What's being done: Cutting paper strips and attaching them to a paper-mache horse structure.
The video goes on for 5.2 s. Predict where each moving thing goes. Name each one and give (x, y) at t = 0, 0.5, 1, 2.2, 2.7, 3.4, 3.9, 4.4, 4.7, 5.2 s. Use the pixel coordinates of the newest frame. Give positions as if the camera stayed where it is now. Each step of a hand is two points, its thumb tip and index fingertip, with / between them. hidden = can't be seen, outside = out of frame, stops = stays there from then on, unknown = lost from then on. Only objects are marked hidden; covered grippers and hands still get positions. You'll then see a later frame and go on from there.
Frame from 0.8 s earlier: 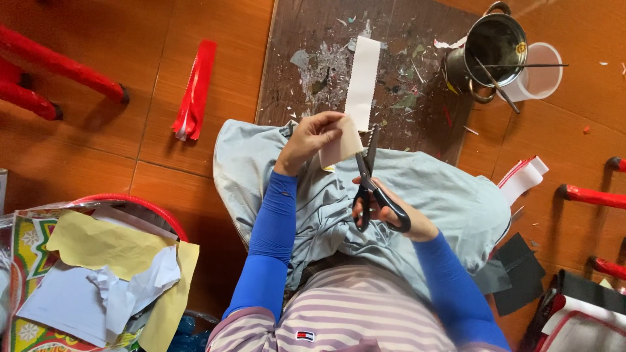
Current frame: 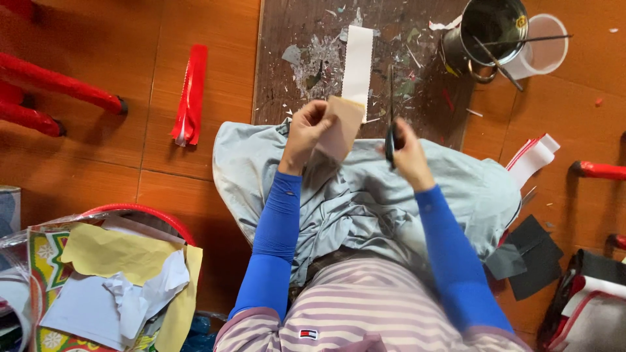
black-handled pinking scissors: (391, 125) (422, 111) stops
stack of cream and yellow paper strips: (340, 128) (365, 114) (365, 124) (364, 116) (360, 120) (377, 129) (374, 118) (352, 144) (341, 146) (371, 194)
left hand: (334, 122)/(338, 110) (334, 114)/(338, 105) (343, 125)/(344, 116) (348, 123)/(355, 121) (350, 125)/(348, 115) (346, 123)/(346, 116) (353, 120)/(330, 92) (342, 119)/(355, 112) (335, 116)/(362, 124) (376, 177)/(388, 172)
right hand: (383, 147)/(391, 129) (364, 131)/(366, 124) (377, 129)/(374, 130) (370, 131)/(369, 128) (362, 133)/(364, 132) (381, 129)/(385, 129) (377, 132)/(396, 106) (349, 151)/(384, 103) (349, 194)/(379, 150) (398, 169)/(406, 158)

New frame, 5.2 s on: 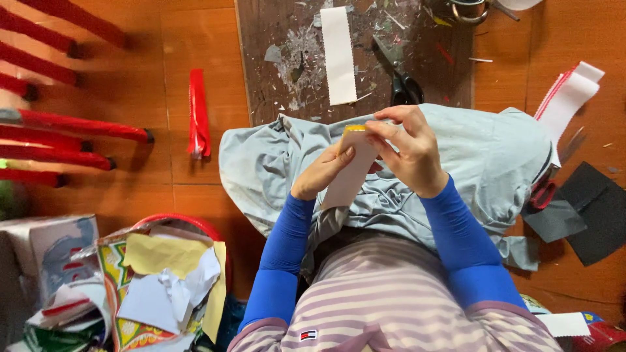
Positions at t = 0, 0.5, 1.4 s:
stack of cream and yellow paper strips: (350, 166) (357, 182) (354, 179)
left hand: (353, 149)/(373, 142) (358, 154)/(377, 146) (370, 167)/(379, 153)
right hand: (370, 136)/(370, 122) (381, 141)/(380, 129) (383, 139)/(383, 133)

